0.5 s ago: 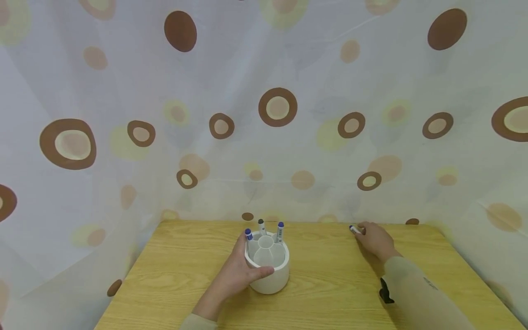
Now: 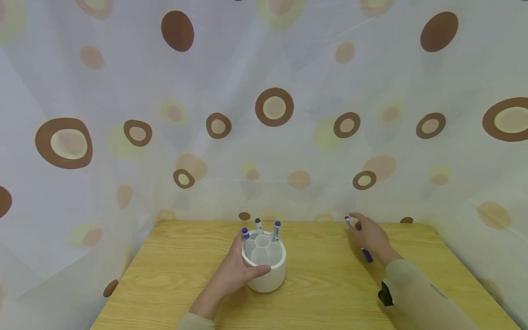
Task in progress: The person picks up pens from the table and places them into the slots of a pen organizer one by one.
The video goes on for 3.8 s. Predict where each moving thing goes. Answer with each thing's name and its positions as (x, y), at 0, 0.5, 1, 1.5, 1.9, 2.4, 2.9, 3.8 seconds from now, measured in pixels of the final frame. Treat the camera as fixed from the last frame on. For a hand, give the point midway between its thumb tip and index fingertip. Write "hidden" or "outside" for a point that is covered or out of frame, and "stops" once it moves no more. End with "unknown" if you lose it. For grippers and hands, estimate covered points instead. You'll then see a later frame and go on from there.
white marker with blue cap: (358, 239) (347, 233) (330, 230) (318, 230) (307, 231) (295, 235) (284, 239) (281, 244)
right hand: (352, 219) (346, 209) (335, 208) (326, 209) (318, 211) (307, 215) (296, 220) (289, 227)

